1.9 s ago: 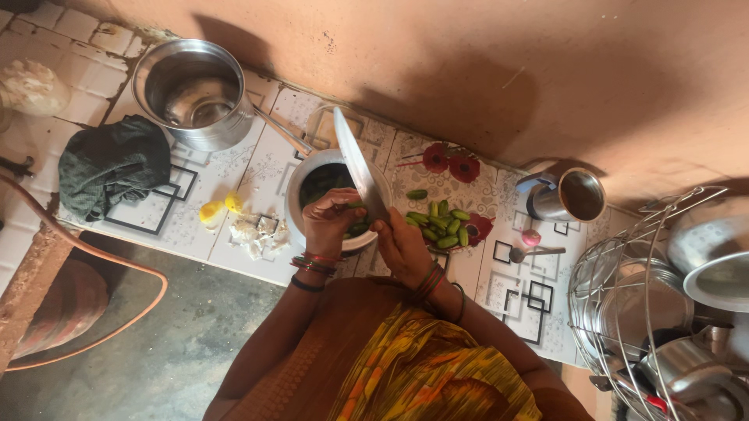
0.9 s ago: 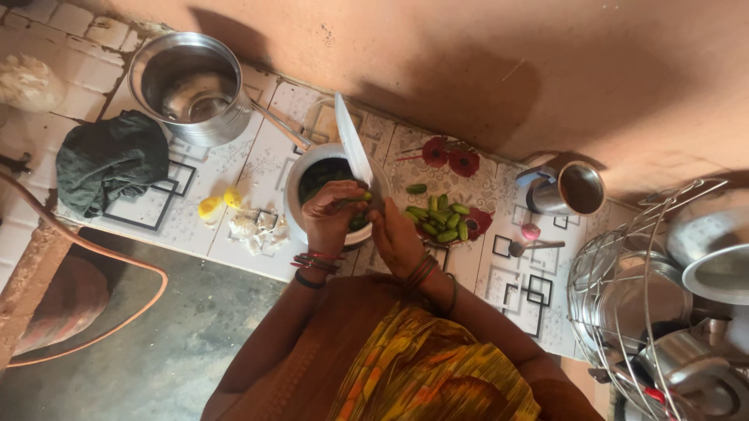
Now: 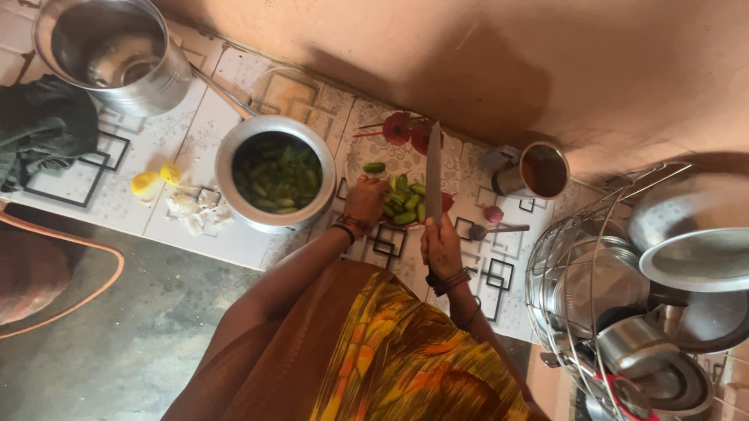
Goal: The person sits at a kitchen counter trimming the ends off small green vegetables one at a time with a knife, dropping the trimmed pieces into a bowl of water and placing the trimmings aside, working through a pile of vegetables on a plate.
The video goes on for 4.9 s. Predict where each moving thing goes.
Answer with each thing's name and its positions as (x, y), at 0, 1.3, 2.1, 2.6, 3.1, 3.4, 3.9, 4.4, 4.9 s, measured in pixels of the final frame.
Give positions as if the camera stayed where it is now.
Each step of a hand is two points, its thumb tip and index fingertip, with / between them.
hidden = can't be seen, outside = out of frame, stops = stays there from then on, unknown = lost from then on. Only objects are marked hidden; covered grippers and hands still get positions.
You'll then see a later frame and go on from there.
large steel kitchen knife: (434, 187) (372, 161) (286, 163) (324, 136) (282, 154) (284, 157) (288, 147) (284, 155) (317, 138)
small green ivy gourd: hidden (267, 148) (276, 171) (288, 177) (285, 175) (287, 176) (302, 175) (298, 176) (300, 171)
left hand: (383, 198)/(388, 192) (267, 156)/(270, 139) (266, 167)/(280, 159) (278, 171)/(289, 167) (274, 170)/(287, 165) (280, 171)/(289, 167) (292, 173)/(303, 170) (289, 172)/(306, 168) (297, 174)/(299, 160)
right hand: (430, 217)/(424, 221) (375, 196)/(372, 199) (312, 203)/(319, 202) (334, 179)/(340, 174) (311, 198)/(318, 197) (312, 197)/(320, 193) (314, 196)/(321, 192) (312, 202)/(319, 192) (329, 187)/(332, 183)

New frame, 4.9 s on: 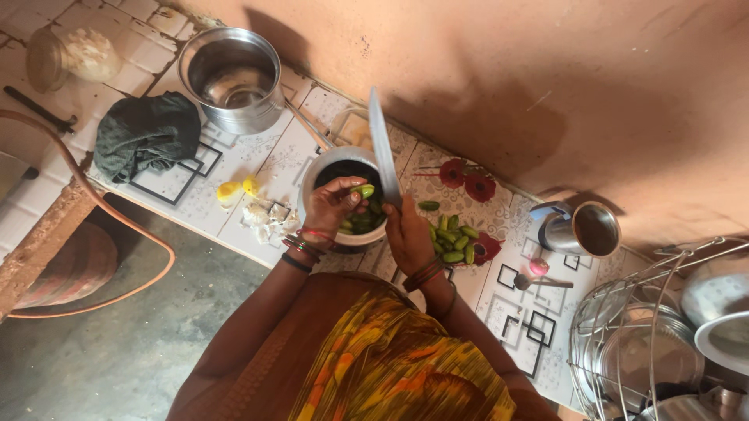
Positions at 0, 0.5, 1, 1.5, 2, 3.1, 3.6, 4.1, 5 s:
large steel kitchen knife: (386, 164) (373, 170) (372, 177) (376, 162) (370, 191) (487, 222) (468, 226) (491, 216) (388, 182)
left hand: (359, 193)/(363, 181) (358, 195)/(356, 183) (358, 193)/(358, 184) (370, 198)/(370, 188) (369, 191)/(371, 182) (365, 182)/(363, 184) (335, 186)/(334, 188) (374, 196)/(373, 186) (353, 188)/(357, 181)
right hand: (388, 208)/(391, 205) (382, 215)/(383, 214) (378, 214)/(378, 210) (379, 210)/(374, 212) (376, 225)/(375, 232) (470, 244)/(465, 245) (455, 250)/(453, 253) (473, 241)/(470, 244) (393, 223)/(388, 225)

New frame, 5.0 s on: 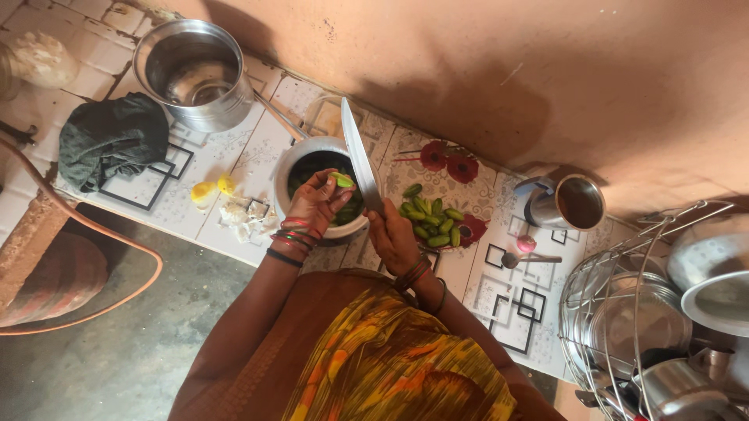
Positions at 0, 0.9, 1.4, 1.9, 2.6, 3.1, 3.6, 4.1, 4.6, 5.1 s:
large steel kitchen knife: (364, 170) (347, 168) (346, 170) (343, 165) (346, 172) (370, 160) (371, 163) (364, 159) (365, 145) (352, 162)
left hand: (331, 179)/(335, 171) (323, 181)/(331, 172) (327, 184)/(334, 177) (336, 187)/(340, 180) (337, 178)/(343, 171) (343, 186)/(341, 173) (343, 186)/(341, 174) (346, 189)/(345, 175) stops
right hand: (372, 211)/(368, 213) (361, 213)/(362, 210) (360, 215)/(362, 211) (355, 214)/(363, 210) (360, 217)/(363, 212) (373, 205)/(365, 208) (372, 204)/(372, 204) (370, 205)/(367, 201) (367, 199)/(366, 196) (360, 209)/(359, 216)

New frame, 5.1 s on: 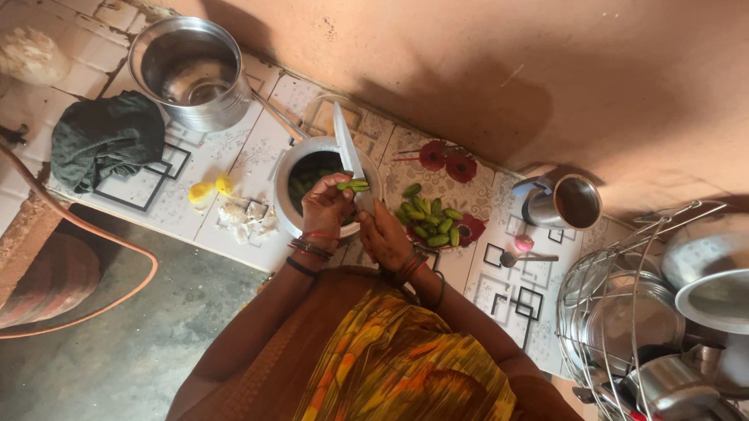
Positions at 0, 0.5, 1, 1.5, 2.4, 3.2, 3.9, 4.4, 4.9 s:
large steel kitchen knife: (352, 164) (362, 157) (353, 157) (412, 160) (474, 190) (449, 183) (348, 173) (353, 169) (345, 164)
small green ivy gourd: (353, 185) (362, 177) hidden hidden (455, 217) (464, 218) (430, 167) stops
small green ivy gourd: hidden hidden hidden hidden hidden (348, 175) (341, 187) (346, 189) (354, 193)
left hand: (351, 192)/(347, 179) (361, 187)/(359, 171) (364, 187)/(370, 183) (359, 178)/(357, 175) (320, 182)/(311, 183) (347, 190)/(350, 166) (335, 192)/(341, 178) (349, 197)/(349, 181) (354, 199)/(355, 186)
right hand: (361, 210)/(360, 217) (372, 206)/(366, 212) (370, 211)/(369, 210) (379, 206)/(390, 195) (448, 218)/(459, 215) (443, 211)/(432, 214) (369, 214)/(362, 221) (369, 212)/(374, 212) (365, 212)/(370, 209)

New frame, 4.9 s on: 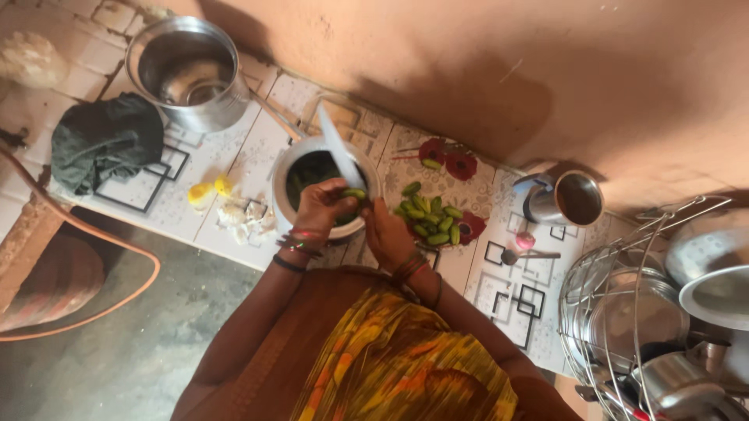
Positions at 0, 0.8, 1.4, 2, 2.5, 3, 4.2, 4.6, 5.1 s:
large steel kitchen knife: (345, 164) (362, 163) (363, 164) (363, 148) (349, 169) (413, 167) (457, 207) (393, 177) (337, 179)
small green ivy gourd: (353, 193) (367, 191) (347, 181) (355, 190) (349, 183) (387, 200) hidden hidden hidden
small green ivy gourd: hidden hidden hidden hidden hidden hidden (354, 178) (339, 179) (335, 188)
left hand: (354, 199)/(355, 186) (360, 197)/(361, 182) (348, 195)/(346, 174) (353, 202)/(355, 186) (349, 195)/(349, 179) (379, 214)/(385, 183) (353, 186)/(344, 176) (337, 184)/(343, 171) (327, 190)/(336, 183)
right hand: (365, 212)/(370, 209) (371, 209)/(364, 213) (374, 204)/(365, 213) (372, 198)/(366, 205) (365, 211)/(359, 224) (391, 207)/(395, 194) (448, 233)/(447, 234) (406, 218)/(392, 212) (368, 216)/(366, 209)

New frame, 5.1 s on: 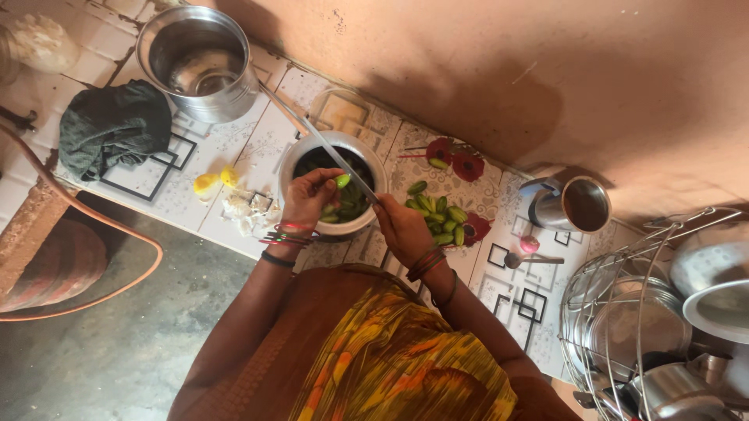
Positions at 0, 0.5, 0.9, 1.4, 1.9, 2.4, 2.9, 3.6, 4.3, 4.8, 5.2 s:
large steel kitchen knife: (346, 170) (361, 154) (346, 169) (360, 163) (350, 168) (349, 176) (358, 170) (383, 151) (349, 169) (361, 162) (354, 164)
small green ivy gourd: (343, 180) (337, 184) (340, 188) (342, 186) (340, 191) (344, 201) (341, 188) (334, 185) (345, 190) (351, 188) (352, 188)
left hand: (335, 181)/(344, 175) (331, 184)/(342, 181) (334, 184)/(343, 182) (334, 183)/(342, 179) (337, 196)/(345, 186) (345, 201)/(361, 199) (341, 189)/(353, 183) (328, 184)/(330, 177) (339, 187)/(345, 183) (348, 187)/(353, 181) (349, 188)/(354, 182)
right hand: (376, 208)/(374, 201) (384, 199)/(377, 197) (372, 208)/(367, 207) (378, 204)/(368, 209) (372, 209)/(359, 216) (371, 214)/(358, 226) (386, 207)/(369, 225) (386, 194)/(373, 196) (370, 213)/(370, 211) stops

